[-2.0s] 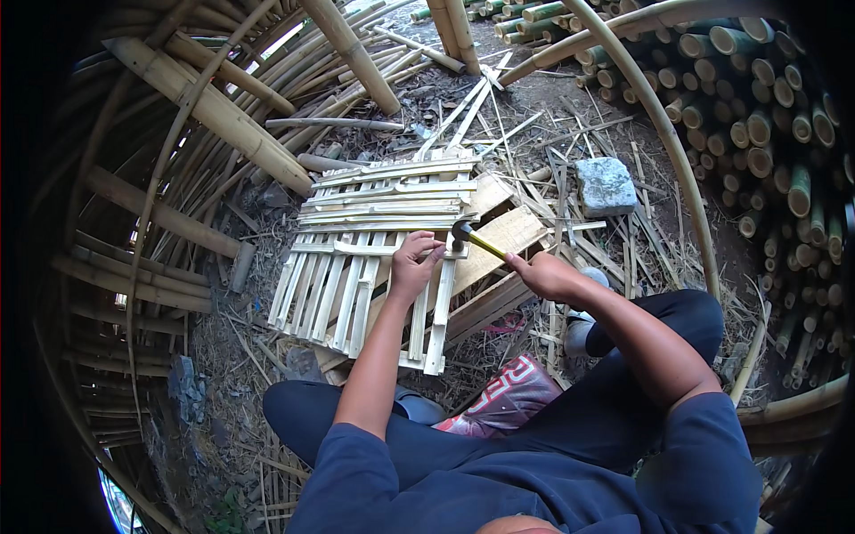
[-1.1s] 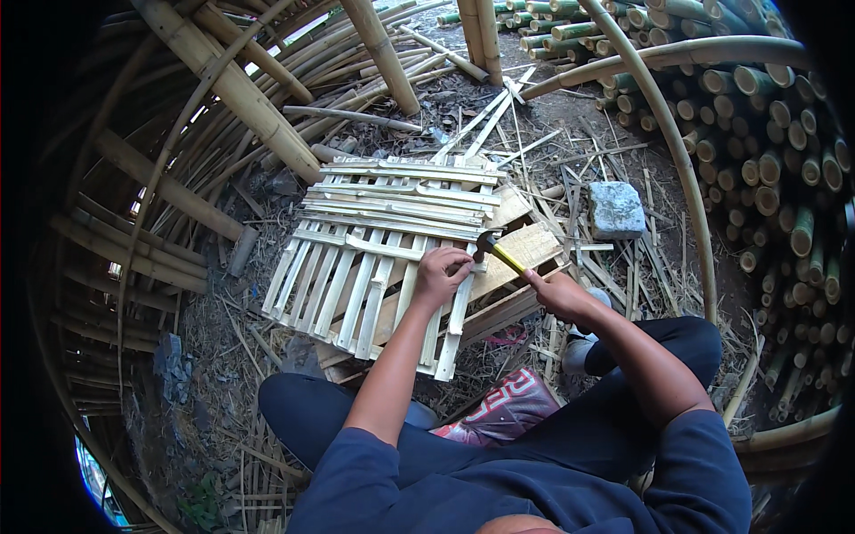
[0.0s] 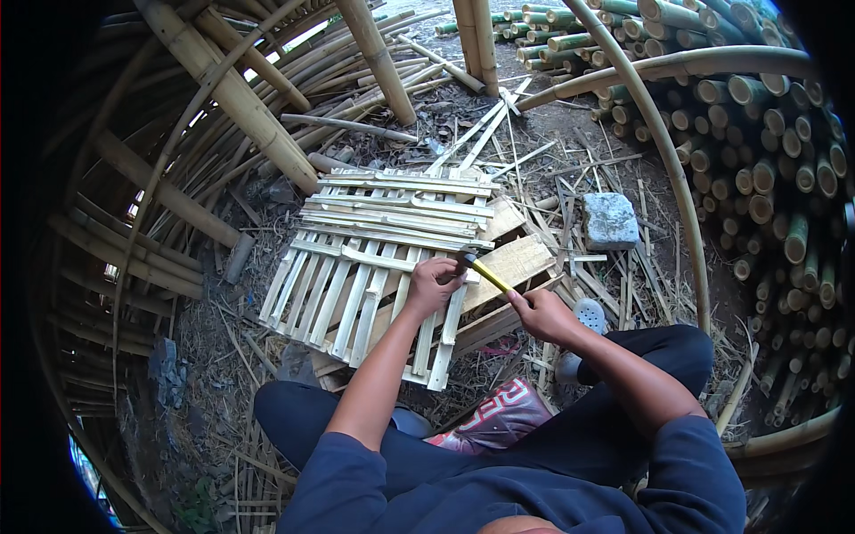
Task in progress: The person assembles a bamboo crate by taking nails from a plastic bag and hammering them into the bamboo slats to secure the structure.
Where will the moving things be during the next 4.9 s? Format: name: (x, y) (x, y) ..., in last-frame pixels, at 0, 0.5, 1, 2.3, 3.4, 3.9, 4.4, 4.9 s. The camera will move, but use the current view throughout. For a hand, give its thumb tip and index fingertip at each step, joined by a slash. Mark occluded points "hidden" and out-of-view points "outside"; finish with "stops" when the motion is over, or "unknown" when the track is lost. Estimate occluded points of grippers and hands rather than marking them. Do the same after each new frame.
left hand: (465, 278)/(461, 272) (469, 276)/(457, 276) (468, 276)/(454, 281) (469, 277)/(456, 281) (459, 274)/(459, 265) (462, 272)/(461, 266) (464, 275)/(447, 249) (465, 275)/(448, 250)

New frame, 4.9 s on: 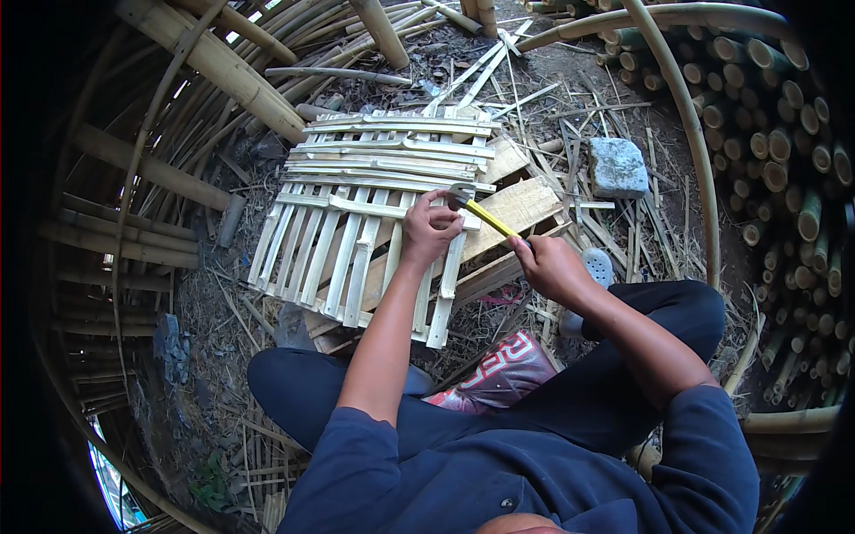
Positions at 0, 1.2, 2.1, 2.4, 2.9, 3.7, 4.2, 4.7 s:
claw hammer with yellow handle: (484, 216) (486, 224) (481, 190) (469, 189) (467, 187) (466, 180) (473, 179) (496, 220)
left hand: (464, 221)/(445, 193) (465, 222)/(444, 192) (463, 221)/(450, 198) (464, 221)/(457, 205) (464, 217)/(459, 210) (430, 183)/(434, 169) (435, 179)/(424, 152) unknown
right hand: (512, 240)/(534, 265) (514, 245)/(534, 265) (486, 234)/(504, 227) (478, 229)/(493, 222) (476, 227)/(493, 220) (476, 221)/(489, 214) (488, 215)/(503, 222) (520, 242)/(543, 257)

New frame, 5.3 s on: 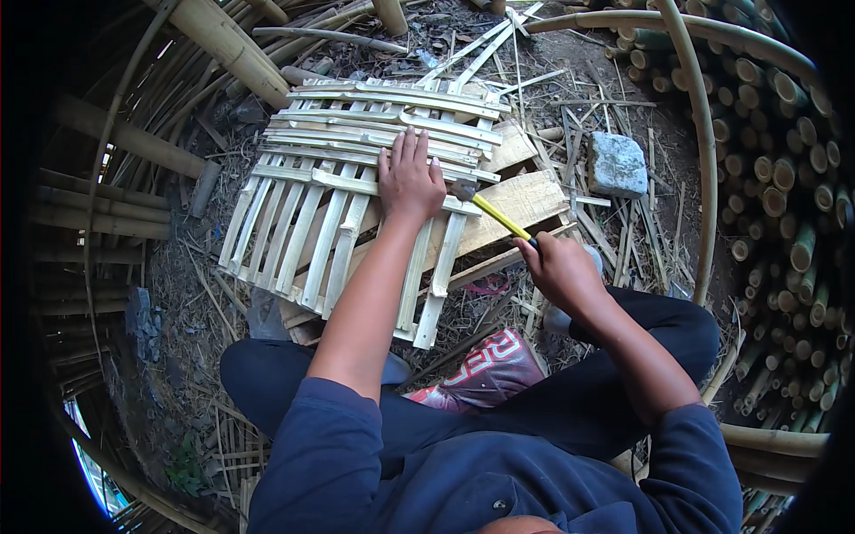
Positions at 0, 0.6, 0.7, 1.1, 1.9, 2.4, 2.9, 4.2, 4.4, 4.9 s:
claw hammer with yellow handle: (496, 215) (493, 220) (491, 208) (505, 181) (471, 146) (472, 139) (454, 150) (456, 149) (450, 151) (462, 148)
right hand: (519, 241)/(543, 256) (519, 244)/(543, 258) (520, 243)/(542, 257) (513, 221)/(521, 233) (459, 192)/(472, 201) (465, 190)/(474, 194) (457, 194)/(468, 198) stops

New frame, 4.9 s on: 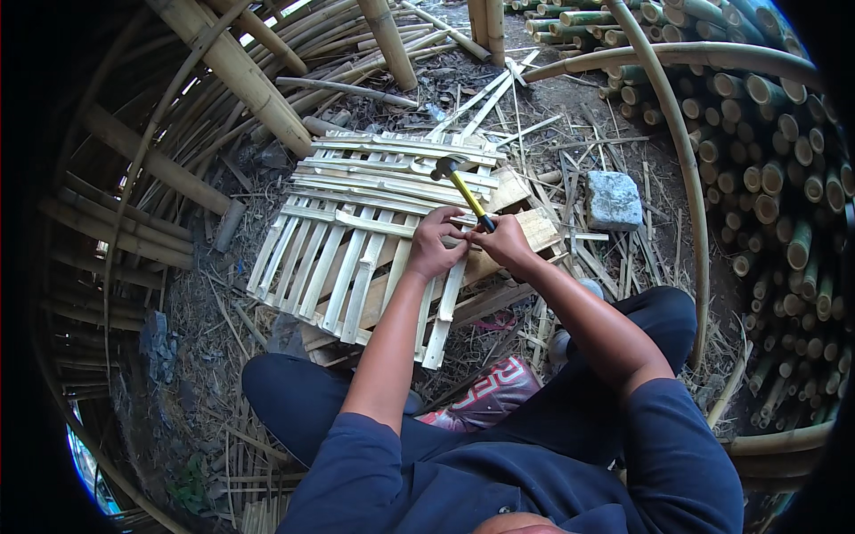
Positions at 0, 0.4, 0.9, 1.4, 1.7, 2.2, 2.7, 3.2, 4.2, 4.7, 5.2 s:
claw hammer with yellow handle: (466, 192) (462, 187) (457, 196) (457, 196) (458, 197) (468, 192) (499, 235) (495, 236) (492, 239) (491, 238) (498, 244)
left hand: (466, 241)/(462, 236) (461, 237)/(455, 229) (463, 248)/(453, 232) (465, 247)/(460, 234) (465, 245)/(459, 234) (466, 245)/(460, 237) (465, 245)/(461, 236) (464, 246)/(461, 236) (470, 244)/(458, 236) (440, 230)/(441, 217) (425, 223)/(429, 212)
right hand: (467, 235)/(473, 237) (464, 233)/(475, 237) (467, 239)/(478, 241) (462, 238)/(475, 241) (463, 238)/(475, 241) (484, 211)/(496, 241) (521, 258)/(536, 280) (518, 259)/(534, 282) (515, 262)/(529, 280) (516, 260)/(530, 279) (518, 264)/(536, 290)

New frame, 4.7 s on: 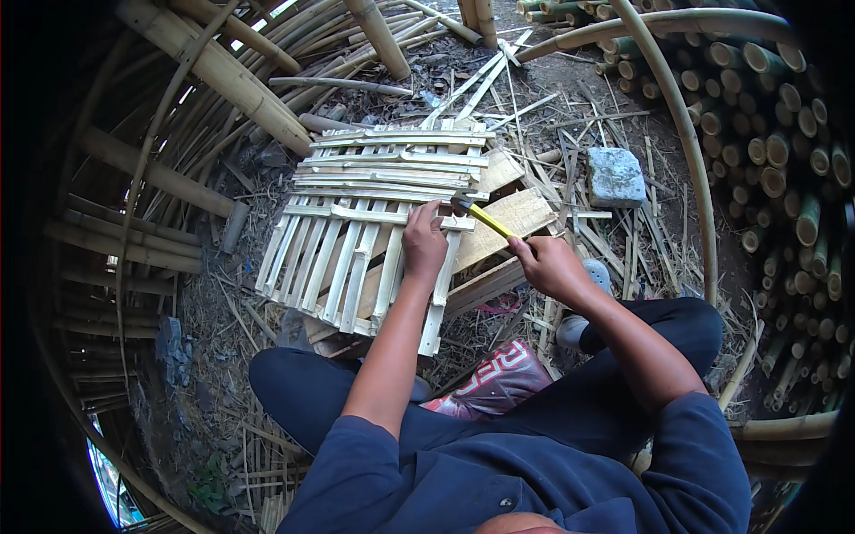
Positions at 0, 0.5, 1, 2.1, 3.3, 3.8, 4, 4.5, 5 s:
claw hammer with yellow handle: (488, 220) (495, 227) (494, 229) (487, 230) (490, 232) (497, 225) (491, 235) (500, 232) (491, 238)
left hand: (437, 215)/(438, 202) (422, 209)/(425, 198) (427, 180)/(417, 154) unknown

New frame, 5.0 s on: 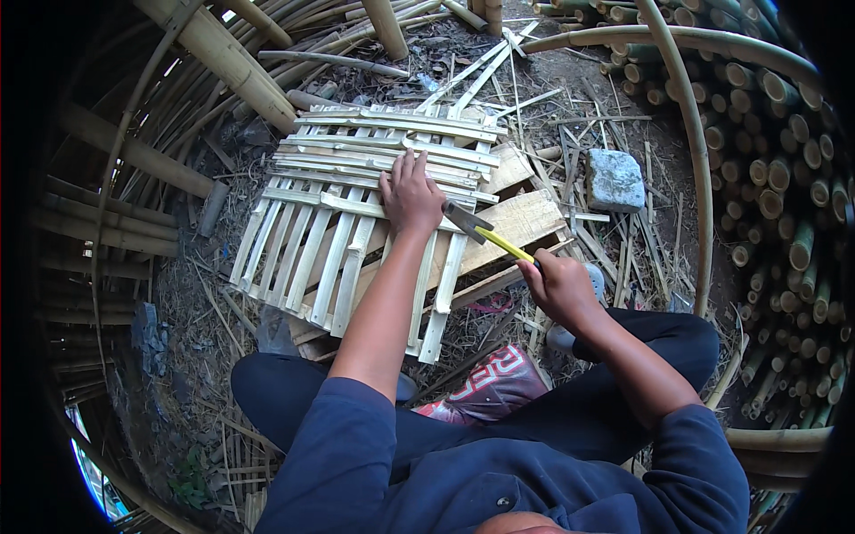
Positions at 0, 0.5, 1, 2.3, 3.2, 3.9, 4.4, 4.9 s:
claw hammer with yellow handle: (498, 242) (505, 235) (511, 250) (504, 248) (514, 252) (519, 256) (534, 261) (522, 246)
right hand: (519, 266)/(542, 275) (525, 261)/(545, 270) (520, 270)/(539, 277) (520, 277)/(533, 283) stops

